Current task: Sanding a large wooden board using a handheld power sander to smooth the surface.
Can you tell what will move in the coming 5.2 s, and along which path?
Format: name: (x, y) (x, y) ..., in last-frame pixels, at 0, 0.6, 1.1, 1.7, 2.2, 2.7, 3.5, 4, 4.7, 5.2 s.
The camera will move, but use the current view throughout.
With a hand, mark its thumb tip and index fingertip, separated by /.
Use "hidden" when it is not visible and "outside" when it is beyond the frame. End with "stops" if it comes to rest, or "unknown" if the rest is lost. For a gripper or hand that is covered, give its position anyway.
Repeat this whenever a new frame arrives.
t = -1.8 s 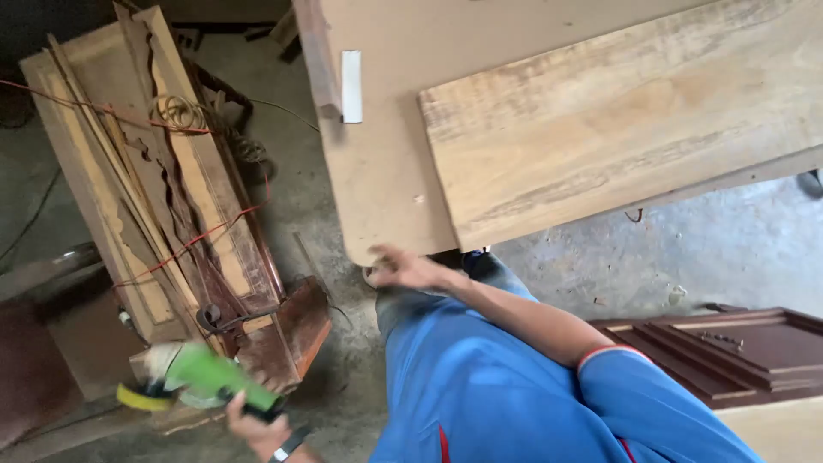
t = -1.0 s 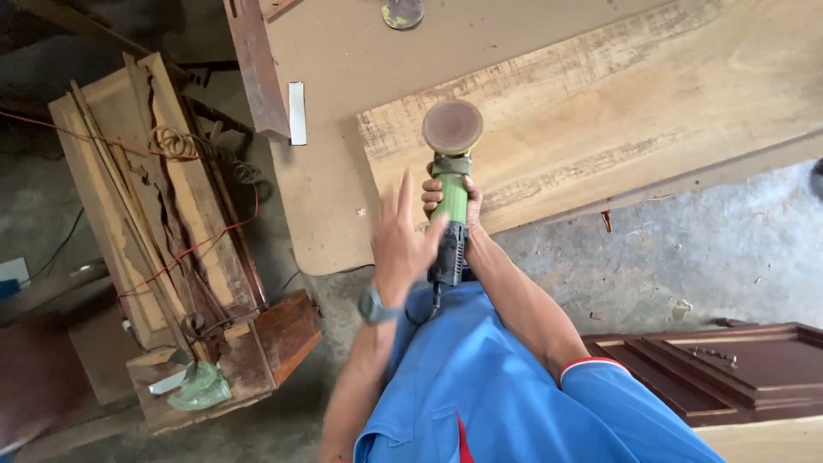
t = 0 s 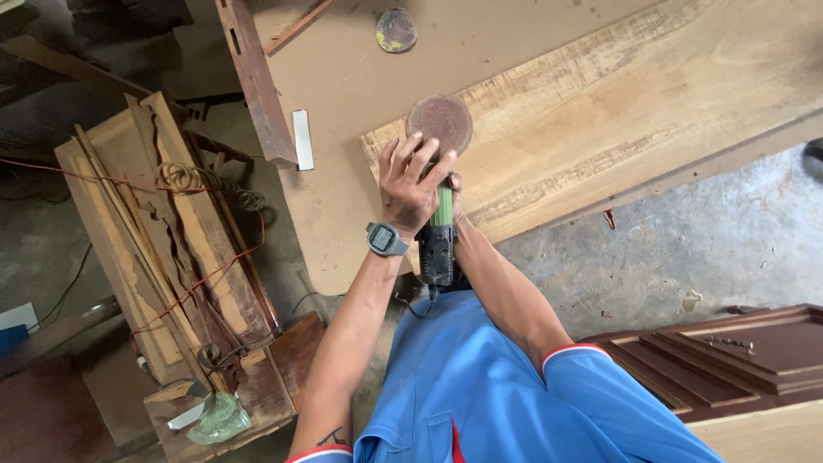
green angle grinder sander: (438, 216) (405, 206) (464, 181) (582, 114) (609, 152) (699, 99) (819, 32) outside outside outside
small dark red sanding pad: (438, 125) (384, 115) (500, 70) outside (710, 23) outside outside outside outside (734, 10)
left hand: (435, 162)/(454, 153) (387, 134)/(389, 72) (513, 54)/(516, 30) outside (746, 30)/outside outside outside outside outside outside
right hand: (458, 195)/(437, 177) (447, 143)/(399, 148) (516, 127)/(474, 122) (618, 45)/(583, 51) (732, 98)/(702, 98) (779, 37)/(759, 35) outside outside outside outside

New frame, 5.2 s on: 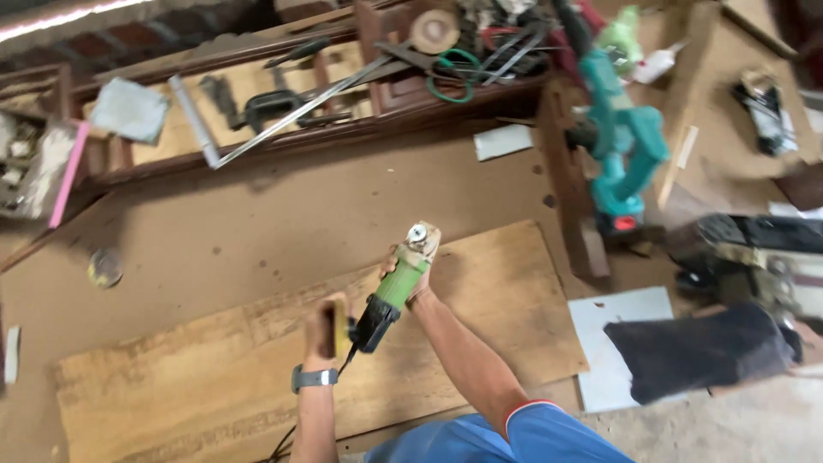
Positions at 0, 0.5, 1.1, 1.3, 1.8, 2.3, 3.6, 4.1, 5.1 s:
green angle grinder sander: (396, 286) (365, 249) (345, 246) (349, 250) (347, 250) (352, 261) (356, 255) (355, 250) (317, 361)
small dark red sanding pad: (334, 329) (345, 330) (334, 328) (339, 332) (325, 333) (293, 285) (286, 284) stops
large yellow-rimmed sanding pad with pale face: (435, 31) (435, 31) (435, 31) (435, 31) (435, 47) (377, 199) (355, 210) (346, 211) (266, 289)
left hand: (346, 300)/(353, 297) (374, 301)/(347, 286) (344, 292)/(319, 274) (349, 293)/(328, 281) (348, 291)/(315, 279) (253, 286)/(257, 291) (369, 256)/(342, 239) (366, 257)/(340, 239) (334, 391)/(295, 350)
right hand: (402, 241)/(371, 252) (377, 220)/(347, 222) (391, 190)/(389, 185) (442, 27)/(462, 14) (455, 33)/(462, 35) (393, 189)/(395, 181) (363, 227)/(368, 234) (380, 225)/(383, 221) (341, 281)/(310, 292)

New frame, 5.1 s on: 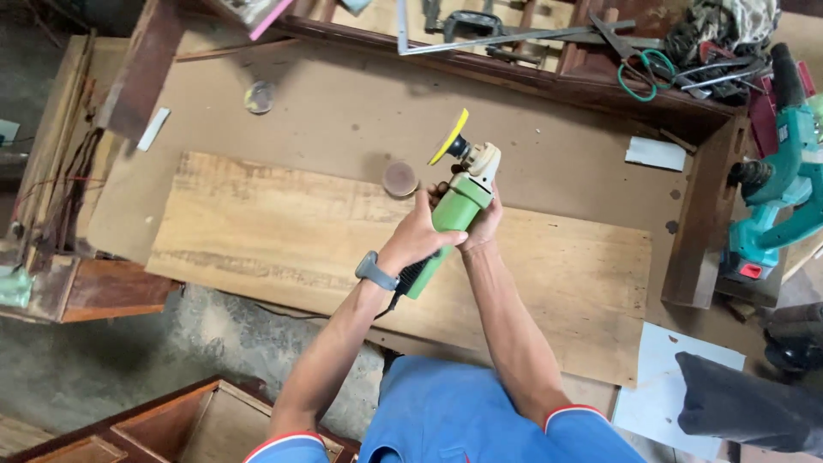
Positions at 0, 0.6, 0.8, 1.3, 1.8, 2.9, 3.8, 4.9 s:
green angle grinder sander: (450, 219) (356, 297) (318, 311) (297, 317) (293, 316) (305, 296) (351, 287) (206, 220)
large yellow-rimmed sanding pad with pale face: (450, 136) (323, 226) (290, 240) (261, 257) (271, 242) (294, 205) (351, 212) (186, 178)
left hand: (472, 237)/(440, 200) (324, 261)/(331, 218) (280, 227)/(300, 225) (257, 255)/(275, 243) (281, 246)/(283, 238) (303, 202)/(304, 195) (300, 261)/(306, 280) (176, 274)/(189, 267)
right hand: (495, 171)/(463, 168) (392, 252)/(364, 246) (353, 265)/(323, 257) (334, 275)/(304, 263) (330, 275)/(296, 268) (347, 258)/(308, 254) (350, 256)/(365, 251) (191, 206)/(215, 187)

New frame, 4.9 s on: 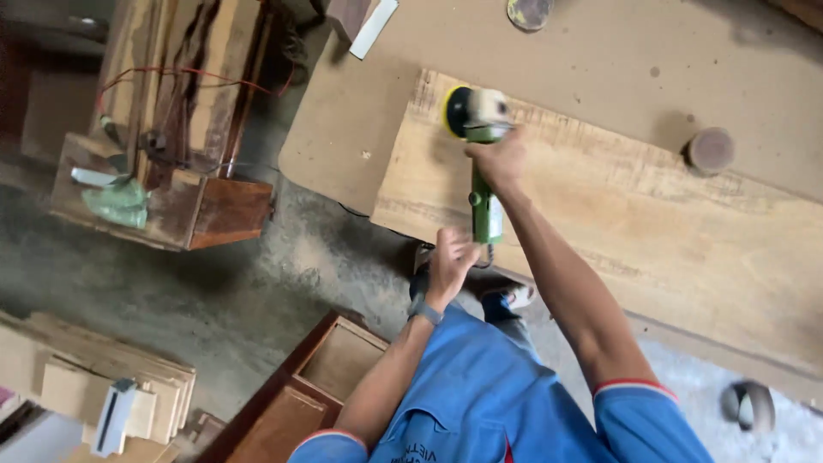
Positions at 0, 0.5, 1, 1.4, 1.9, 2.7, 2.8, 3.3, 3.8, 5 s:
green angle grinder sander: (486, 174) (467, 154) (511, 176) (487, 154) (512, 165) (599, 209) (580, 191) (481, 133) (553, 159) (472, 103)
large yellow-rimmed sanding pad with pale face: (459, 112) (436, 120) (487, 126) (467, 113) (490, 122) (604, 159) (580, 138) (470, 85) (546, 112) (450, 56)
left hand: (485, 246)/(463, 231) (505, 209)/(495, 195) (457, 209)/(457, 208) (390, 165)/(379, 143) (388, 163)/(379, 141) (389, 166)/(386, 142) stops
right hand: (468, 153)/(501, 131) (450, 149)/(472, 113) (497, 163)/(542, 133) (472, 146)/(507, 116) (494, 163)/(530, 131) (591, 187)/(639, 188) (566, 169)/(616, 163) (453, 94)/(523, 86) (540, 133)/(597, 117) (462, 84)/(495, 57)

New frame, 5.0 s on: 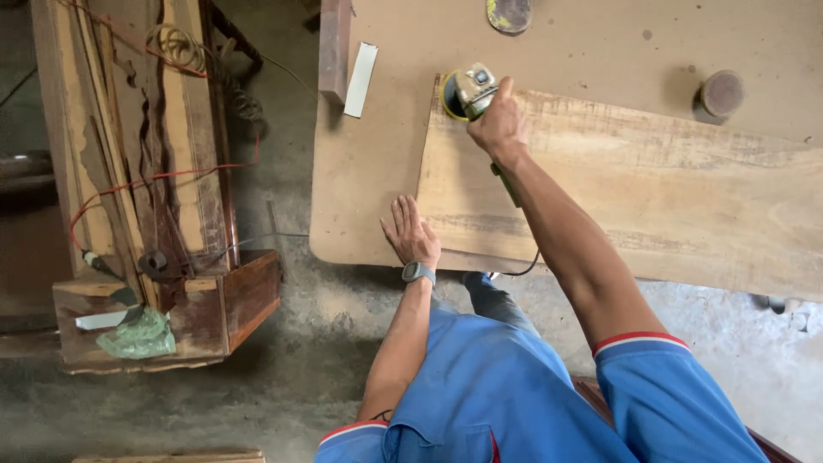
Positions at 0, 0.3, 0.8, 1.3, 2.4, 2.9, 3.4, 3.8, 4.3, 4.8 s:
green angle grinder sander: (495, 135) (548, 152) (520, 142) (610, 172) (562, 177) (605, 211) (653, 229) (544, 210) (542, 195) (654, 243)
large yellow-rimmed sanding pad with pale face: (458, 96) (522, 105) (501, 112) (603, 126) (553, 145) (598, 174) (649, 182) (532, 162) (523, 162) (654, 198)
left hand: (421, 221)/(410, 196) (421, 224)/(408, 197) (423, 225)/(412, 199) (417, 227)/(408, 202) (415, 226)/(403, 201) (403, 230)/(399, 217) (405, 220)/(398, 198) (406, 228)/(402, 204) stops
right hand: (480, 121)/(504, 84) (531, 137)/(579, 98) (508, 140)/(549, 103) (604, 156)/(650, 133) (554, 177)/(568, 161) (603, 198)/(615, 193) (640, 209)/(691, 201) (526, 193)/(583, 173) (514, 198)/(562, 163) (646, 219)/(704, 221)

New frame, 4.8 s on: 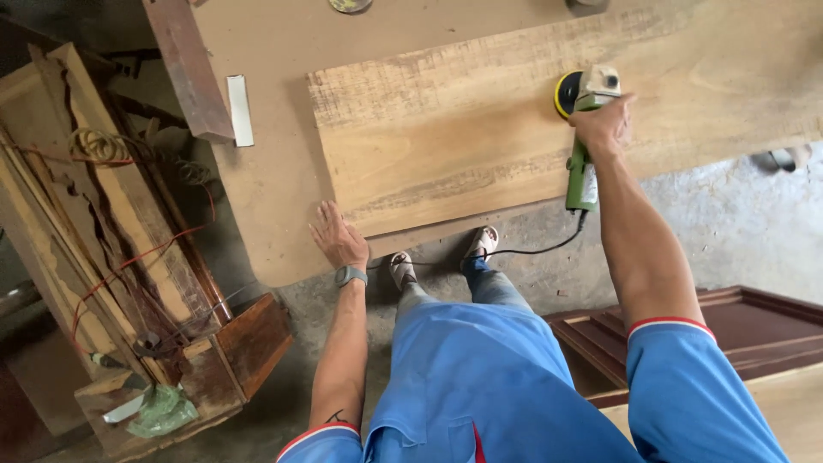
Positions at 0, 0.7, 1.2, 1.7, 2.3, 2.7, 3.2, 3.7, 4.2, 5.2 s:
green angle grinder sander: (589, 141) (430, 169) (532, 143) (616, 121) (478, 154) (555, 122) (667, 93) (578, 98) (600, 133) (733, 70)
large yellow-rimmed sanding pad with pale face: (571, 96) (394, 137) (503, 102) (598, 73) (448, 120) (527, 91) (653, 44) (550, 53) (593, 68) (709, 17)
left hand: (346, 221)/(330, 201) (344, 223)/(331, 203) (341, 224)/(330, 202) (344, 223)/(331, 202) (339, 227)/(328, 205) (339, 224)/(328, 204) (340, 226)/(328, 206) (336, 228)/(326, 207) (324, 117)/(325, 104) (374, 152)/(340, 153)
right hand: (571, 121)/(627, 99) (404, 166)/(435, 120) (509, 133)/(553, 93) (599, 104)/(661, 77) (458, 151)/(492, 105) (536, 121)/(575, 78) (653, 72)/(728, 47) (553, 82)/(615, 37) (590, 109)/(608, 102) (713, 52)/(763, 31)

